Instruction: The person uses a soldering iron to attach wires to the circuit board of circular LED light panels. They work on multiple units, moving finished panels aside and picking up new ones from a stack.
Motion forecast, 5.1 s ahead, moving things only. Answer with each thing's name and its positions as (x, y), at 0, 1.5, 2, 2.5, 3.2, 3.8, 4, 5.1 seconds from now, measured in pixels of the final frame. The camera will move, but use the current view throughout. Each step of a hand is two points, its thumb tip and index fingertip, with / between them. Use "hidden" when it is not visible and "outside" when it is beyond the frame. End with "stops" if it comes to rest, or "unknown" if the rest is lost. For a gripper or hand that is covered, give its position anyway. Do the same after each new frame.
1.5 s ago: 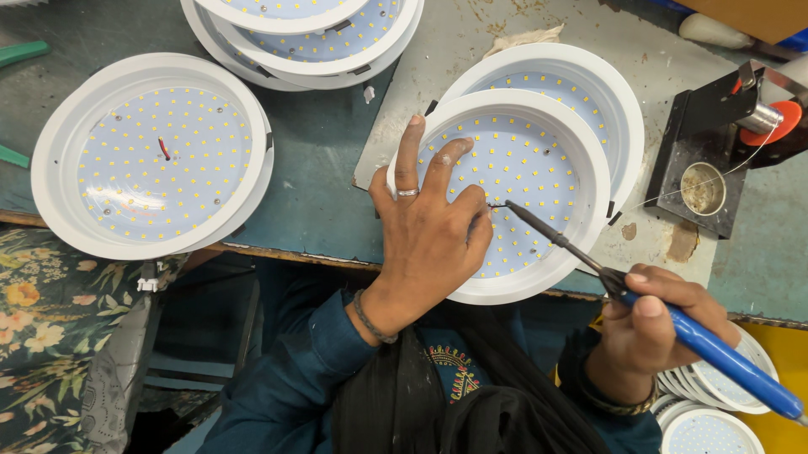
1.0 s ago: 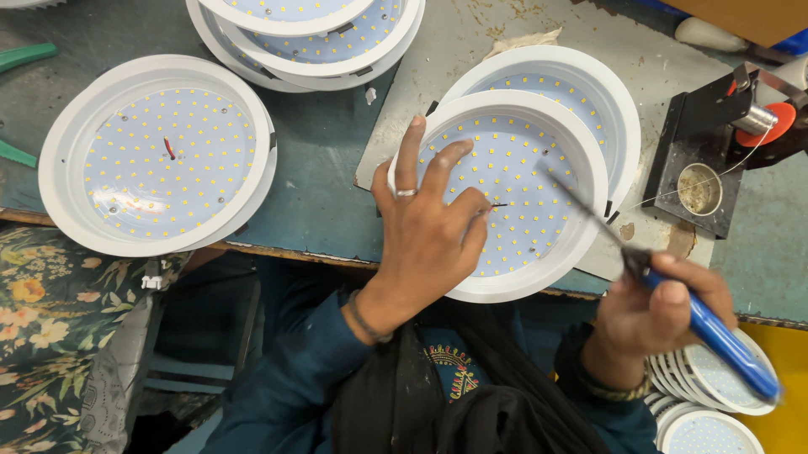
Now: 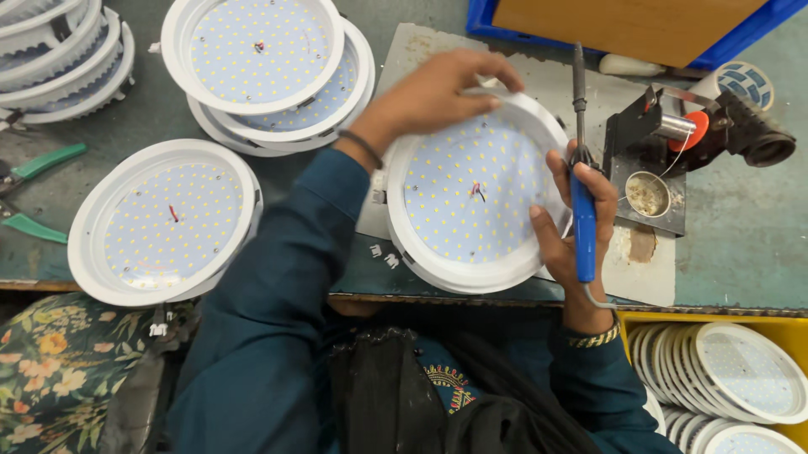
blue-handled soldering iron: (582, 183) (586, 231) (638, 252) (633, 245) (640, 244) (634, 242) (635, 241) (643, 253)
round white LED panel: (477, 192) (268, 56) stops
left hand: (510, 104)/(534, 81) (481, 209)/(473, 208) (474, 201)/(467, 205) (467, 204)/(459, 207) (464, 205)/(460, 207) (467, 202)/(463, 204) stops
right hand: (534, 216)/(575, 176) (560, 253)/(575, 234) (645, 278)/(670, 241) (638, 237)/(678, 230) (646, 231)/(677, 225) (624, 230)/(613, 224) (622, 230)/(613, 222) (645, 243)/(665, 235)

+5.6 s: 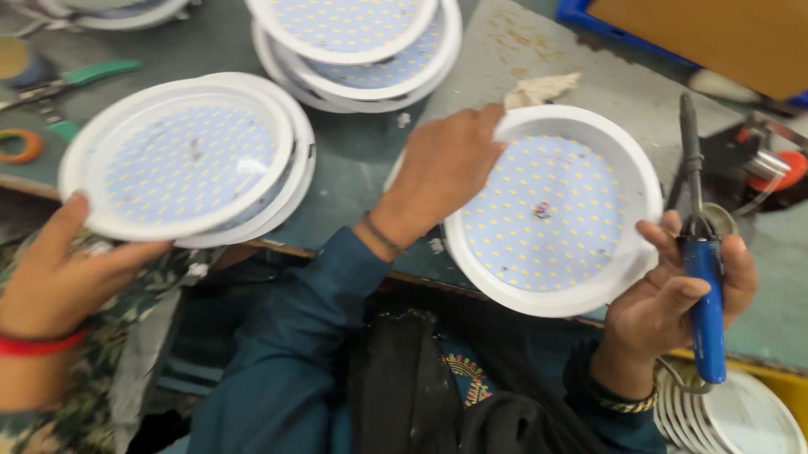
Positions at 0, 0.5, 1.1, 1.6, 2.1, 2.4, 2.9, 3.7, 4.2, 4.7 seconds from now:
blue-handled soldering iron: (699, 246) (620, 236) (634, 226) (647, 201) (638, 200) (635, 198) (638, 202) (688, 240) (688, 314) (669, 298)
round white LED panel: (550, 211) outside (367, 5) stops
left hand: (508, 145)/(499, 116) (301, 3)/outside (541, 215)/(549, 205) (538, 222)/(538, 218) (529, 233)/(531, 230) (528, 230)/(535, 225) (532, 233)/(533, 227) (522, 223)/(520, 222) (520, 218)/(515, 216) (520, 214)/(513, 211)
right hand: (695, 288)/(728, 243) (585, 249)/(620, 225) (601, 257)/(631, 206) (621, 234)/(639, 184) (616, 232)/(624, 191) (616, 230)/(620, 187) (612, 228)/(626, 190) (667, 262)/(698, 232) (704, 318)/(694, 307) (670, 291)/(658, 286)

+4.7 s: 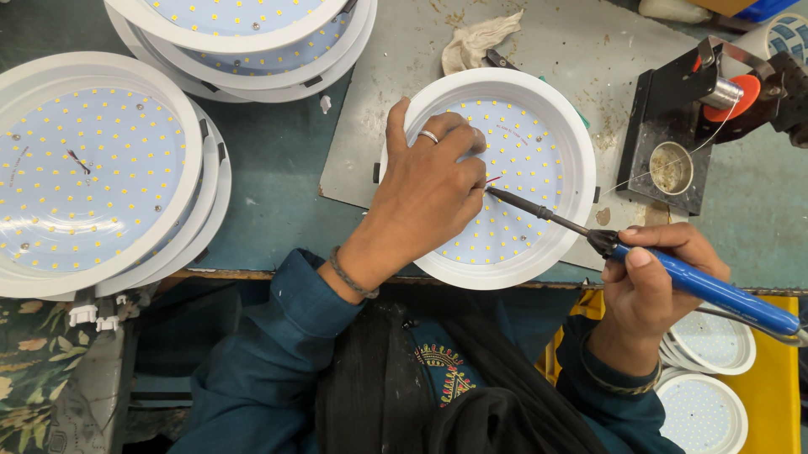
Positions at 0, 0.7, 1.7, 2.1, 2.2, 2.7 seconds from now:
blue-handled soldering iron: (641, 259) (649, 255) (668, 260) (722, 257) (730, 255) (719, 224)
left hand: (480, 186)/(472, 183) (480, 187)/(474, 183) (480, 185)/(474, 183) (472, 201)/(474, 177) (454, 244)/(435, 180) (405, 214)/(405, 178)
right hand: (643, 252)/(629, 245) (645, 250)/(634, 243) (673, 256)/(663, 247) (761, 265)/(737, 256) (775, 268)/(753, 253) (731, 263)/(739, 212)

